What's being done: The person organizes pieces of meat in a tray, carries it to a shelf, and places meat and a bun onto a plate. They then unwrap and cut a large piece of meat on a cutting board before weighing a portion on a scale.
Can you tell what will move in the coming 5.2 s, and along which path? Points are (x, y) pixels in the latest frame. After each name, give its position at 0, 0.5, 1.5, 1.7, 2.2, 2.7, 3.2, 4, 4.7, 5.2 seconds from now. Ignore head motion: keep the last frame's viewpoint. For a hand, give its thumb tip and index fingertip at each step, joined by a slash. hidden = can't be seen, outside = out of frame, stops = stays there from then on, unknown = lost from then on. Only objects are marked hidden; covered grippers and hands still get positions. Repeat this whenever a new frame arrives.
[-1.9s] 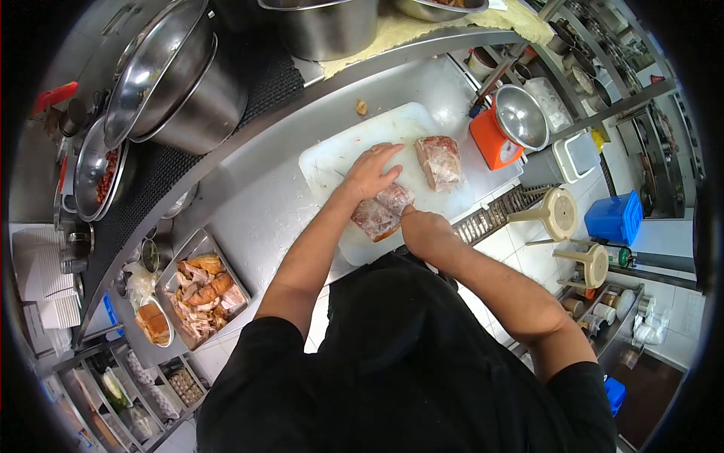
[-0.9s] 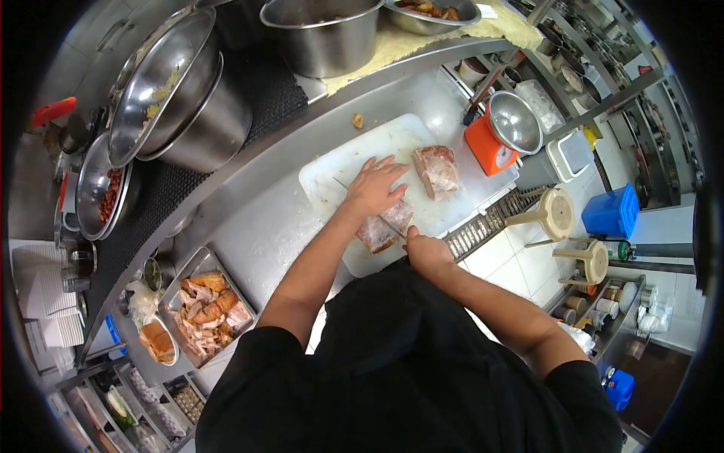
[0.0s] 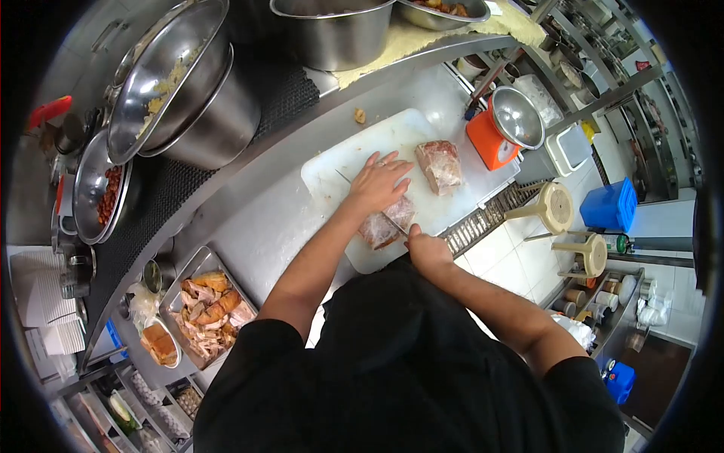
yellow-handled knife: (391, 222) (388, 219) (382, 212) (383, 214) (389, 219) (415, 229) (414, 230) (418, 225) (411, 237) (421, 232)
orange-skinned block of meat: (381, 228) (381, 228) (379, 219) (379, 219) (382, 219) (380, 217) (373, 213) (369, 217) (350, 213) (356, 218)
clear plastic wrap: (396, 214) (396, 214) (388, 214) (388, 214) (392, 214) (387, 222) (389, 224) (386, 235) (382, 261) (323, 292)
left hand: (406, 182)/(412, 165) (403, 179)/(408, 162) (384, 243)/(365, 203) (384, 247)/(362, 203) (388, 244)/(370, 207) (378, 231)/(376, 218) (382, 232)/(377, 229) (376, 257)/(372, 257) (379, 267)/(368, 275) (319, 288)/(298, 302)
right hand: (410, 244)/(417, 239) (404, 240)/(416, 234) (400, 246)/(413, 238) (401, 247)/(413, 238) (414, 248)/(419, 238) (433, 266)/(446, 256) (429, 266)/(442, 257) (431, 263)/(445, 253) (429, 273)/(444, 264) (436, 267)/(448, 255)

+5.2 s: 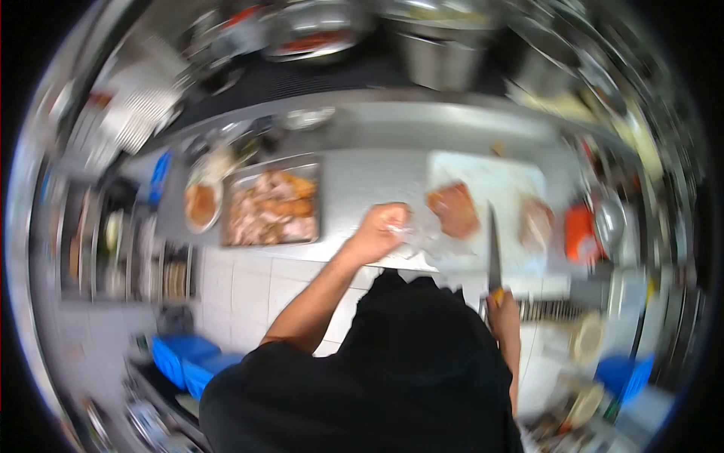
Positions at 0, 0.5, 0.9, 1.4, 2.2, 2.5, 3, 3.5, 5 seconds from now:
yellow-handled knife: (494, 260) (490, 256) (503, 278) (504, 282) (507, 273) (506, 272) (503, 255) (510, 256) (508, 259)
clear plastic wrap: (416, 234) (336, 211) (467, 202) (452, 204) (443, 192) (477, 206) (358, 196) (179, 178) hidden
left hand: (412, 233)/(389, 229) (329, 213)/(335, 187) (470, 200)/(467, 188) (469, 202)/(461, 193) (467, 216)/(460, 201) (499, 199)/(491, 199) (325, 177)/(327, 187) (191, 150)/(196, 153) (442, 232)/(465, 186)
right hand: (488, 296)/(502, 295) (490, 291)/(504, 292) (495, 314)/(506, 318) (497, 316)/(504, 321) (507, 308)/(514, 310) (507, 306)/(514, 307) (502, 289)/(511, 290) (496, 284)/(503, 287) (498, 292)/(508, 296)

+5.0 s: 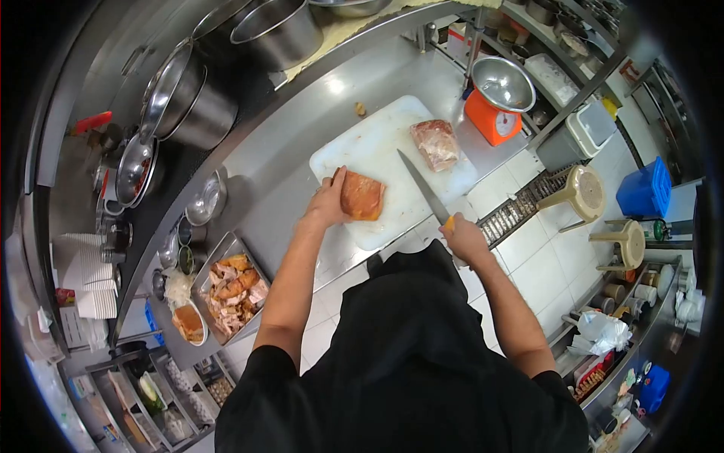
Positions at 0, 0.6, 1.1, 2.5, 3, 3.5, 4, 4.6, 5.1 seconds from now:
yellow-handled knife: (429, 195) (370, 196) (365, 196) (365, 190) (377, 200) (378, 201) (382, 205) stops
orange-skinned block of meat: (360, 196) (364, 195) (366, 195) (364, 195) (369, 209) stops
left hand: (351, 219)/(342, 169) (360, 213)/(346, 175) (359, 212)/(345, 173) (363, 212)/(346, 174) (361, 175)/(352, 162) (386, 166)/(388, 143) (387, 170)/(391, 148) (387, 169)/(389, 145) (387, 166)/(387, 142)
right hand: (441, 229)/(456, 225) (391, 228)/(406, 222) (384, 232)/(399, 226) (382, 212)/(392, 209) (393, 219)/(401, 214) (398, 221)/(402, 216) (400, 228)/(405, 224) stops

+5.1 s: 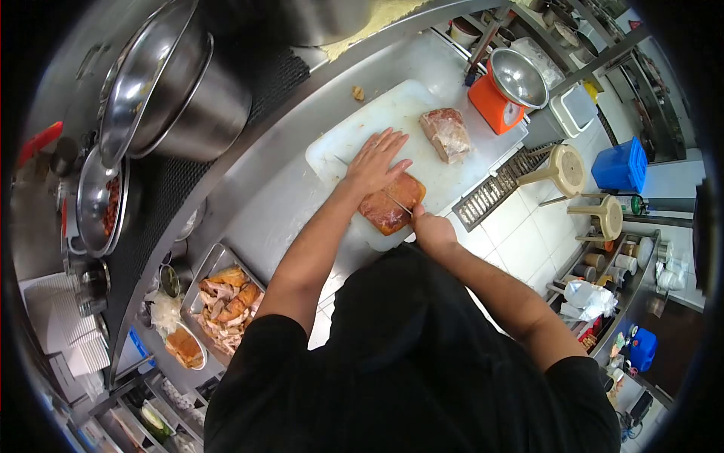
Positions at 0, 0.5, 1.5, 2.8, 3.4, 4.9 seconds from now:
yellow-handled knife: (397, 202) (402, 208) (427, 196) (428, 191) (401, 177) (412, 170)
orange-skinned block of meat: (387, 210) (393, 214) (412, 177) (526, 80) (511, 126) (172, 339)
left hand: (405, 160)/(404, 133) (397, 234)/(383, 196) (427, 206)/(414, 170) (529, 102)/(524, 64) (529, 160)/(502, 121) (167, 339)/(158, 355)
right hand: (417, 223)/(422, 218) (431, 237)/(433, 230) (449, 209)/(447, 204) (447, 209)/(446, 202) (441, 213)/(448, 197) (435, 208)/(447, 195)

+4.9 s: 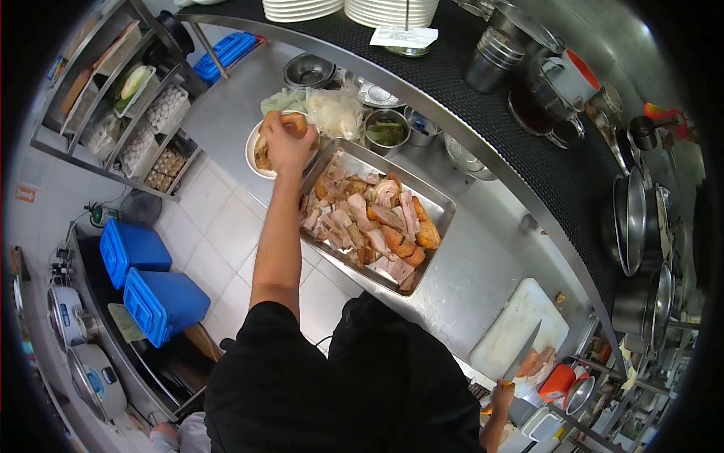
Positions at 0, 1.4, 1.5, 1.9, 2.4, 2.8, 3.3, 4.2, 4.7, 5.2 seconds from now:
yellow-handled knife: (520, 356) (522, 357) (521, 357) (521, 357) (520, 358) (521, 358) (521, 358) (521, 359) (517, 360) (518, 378)
orange-skinned block of meat: (293, 125) (319, 193) (319, 193) (319, 193) (326, 184) (316, 167) (280, 123) (284, 124) (281, 143) (281, 143)
left hand: (311, 127)/(277, 110) (298, 133)/(294, 136) (298, 136)/(294, 139) (317, 131)/(320, 126) (339, 192)/(315, 180) (335, 174)/(304, 156) (302, 125)/(263, 121) (295, 127)/(278, 114) (305, 133)/(288, 121) (537, 370)/(556, 358)
right hand: (499, 380)/(508, 383) (498, 379)/(504, 383) (498, 379)/(504, 383) (498, 379)/(503, 384) (498, 380)/(504, 384) (497, 379)/(503, 383) (498, 379)/(504, 383) (497, 379)/(502, 383) (497, 381)/(500, 386) (498, 403)/(502, 406)

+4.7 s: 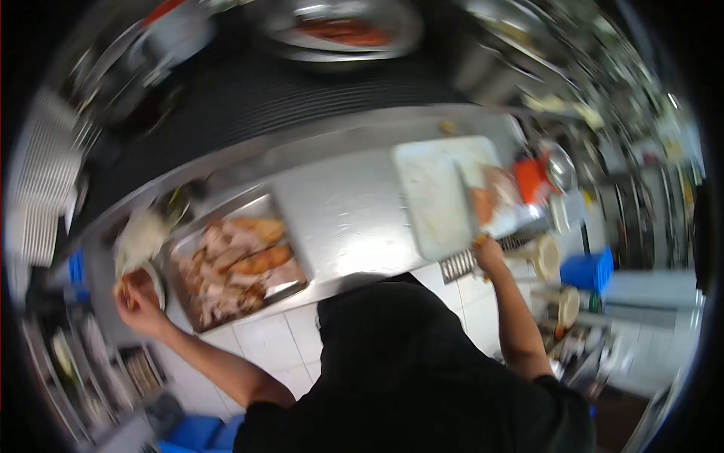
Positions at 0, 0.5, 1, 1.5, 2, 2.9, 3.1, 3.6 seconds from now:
yellow-handled knife: (471, 210) (485, 226) (514, 231) (499, 214) (498, 206) (503, 210) stops
orange-skinned portion of meat: (483, 205) (483, 205) (488, 212) (474, 210) (573, 171) (556, 168) (558, 169) (566, 170)
left hand: (132, 282)/(120, 288) (479, 214)/(481, 187) (490, 230)/(492, 190) (477, 227)/(473, 193) (577, 189)/(572, 160) (556, 181)/(556, 159) (558, 182)/(559, 159) (564, 183)/(572, 158)
right hand: (475, 243)/(483, 242) (494, 261)/(502, 257) (517, 262)/(522, 261) (505, 245)/(507, 241) (500, 235)/(502, 231) stops

